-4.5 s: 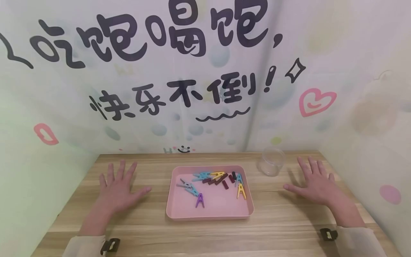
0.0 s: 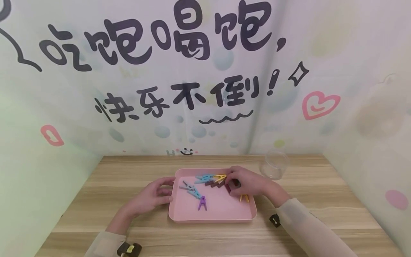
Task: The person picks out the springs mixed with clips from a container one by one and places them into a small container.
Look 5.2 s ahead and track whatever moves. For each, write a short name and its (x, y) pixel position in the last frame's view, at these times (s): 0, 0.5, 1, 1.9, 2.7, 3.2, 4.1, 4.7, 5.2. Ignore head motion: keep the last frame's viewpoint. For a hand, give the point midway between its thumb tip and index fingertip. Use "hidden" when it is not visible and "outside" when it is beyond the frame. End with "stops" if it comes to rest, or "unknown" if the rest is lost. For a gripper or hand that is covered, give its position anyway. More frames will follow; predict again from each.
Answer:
dark red spring: (228, 188) (228, 187) (232, 183) (248, 168) (274, 155) (278, 154) hidden hidden hidden
right hand: (227, 190) (227, 189) (230, 185) (247, 169) (272, 158) (276, 154) (267, 153) (251, 163) (240, 172)

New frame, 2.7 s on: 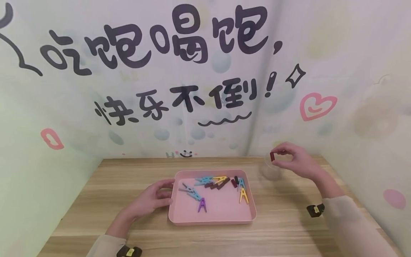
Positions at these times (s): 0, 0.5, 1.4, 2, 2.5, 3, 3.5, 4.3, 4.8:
dark red spring: (272, 156) (276, 155) hidden hidden hidden (271, 170) stops
right hand: (271, 159) (275, 155) (266, 154) (249, 164) (239, 173) (233, 178) (232, 184) stops

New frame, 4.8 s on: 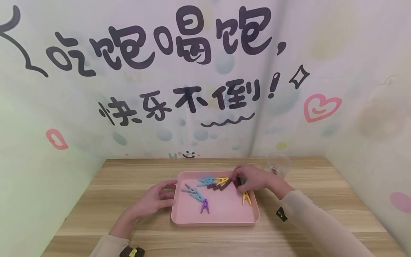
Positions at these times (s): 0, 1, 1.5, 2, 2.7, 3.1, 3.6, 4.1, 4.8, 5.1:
dark red spring: (236, 183) (237, 176) (241, 171) (252, 164) (271, 157) (279, 156) (279, 168) stops
right hand: (234, 186) (236, 177) (239, 173) (251, 165) (269, 159) (277, 158) (278, 157) (270, 158) (244, 175) (240, 181)

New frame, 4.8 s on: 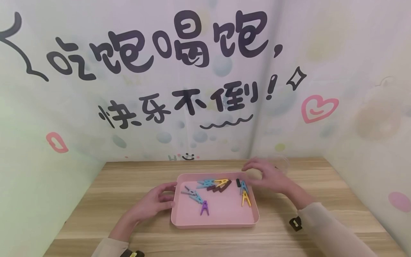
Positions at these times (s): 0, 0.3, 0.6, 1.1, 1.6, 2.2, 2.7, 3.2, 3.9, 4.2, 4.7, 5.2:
black spring: (238, 183) (238, 183) (238, 183) (234, 183) (234, 183) (235, 185) (235, 187) (236, 181) (245, 171) (251, 168) (267, 161) (278, 159)
right hand: (243, 177) (239, 182) (239, 184) (236, 188) (233, 186) (234, 187) (235, 189) (236, 182) (244, 173) (251, 170) (267, 164) (277, 162)

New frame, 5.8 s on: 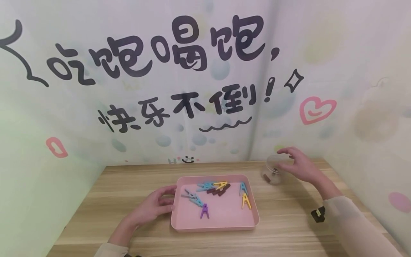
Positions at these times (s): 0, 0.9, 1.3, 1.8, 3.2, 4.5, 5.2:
brown spring: (222, 193) (222, 193) (222, 193) (222, 193) (223, 193) (227, 189) (239, 177)
right hand: (276, 159) (248, 167) (235, 175) (226, 184) (224, 195) (227, 191) (239, 178)

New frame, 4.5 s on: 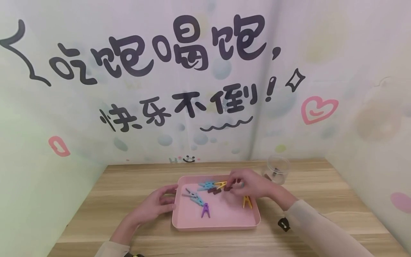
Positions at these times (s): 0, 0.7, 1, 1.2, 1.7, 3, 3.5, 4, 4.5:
brown spring: (228, 188) (240, 176) (250, 169) (257, 165) (269, 162) (276, 171) hidden hidden hidden
right hand: (228, 191) (240, 178) (250, 171) (256, 168) (269, 164) (280, 160) (272, 158) (248, 170) (233, 179)

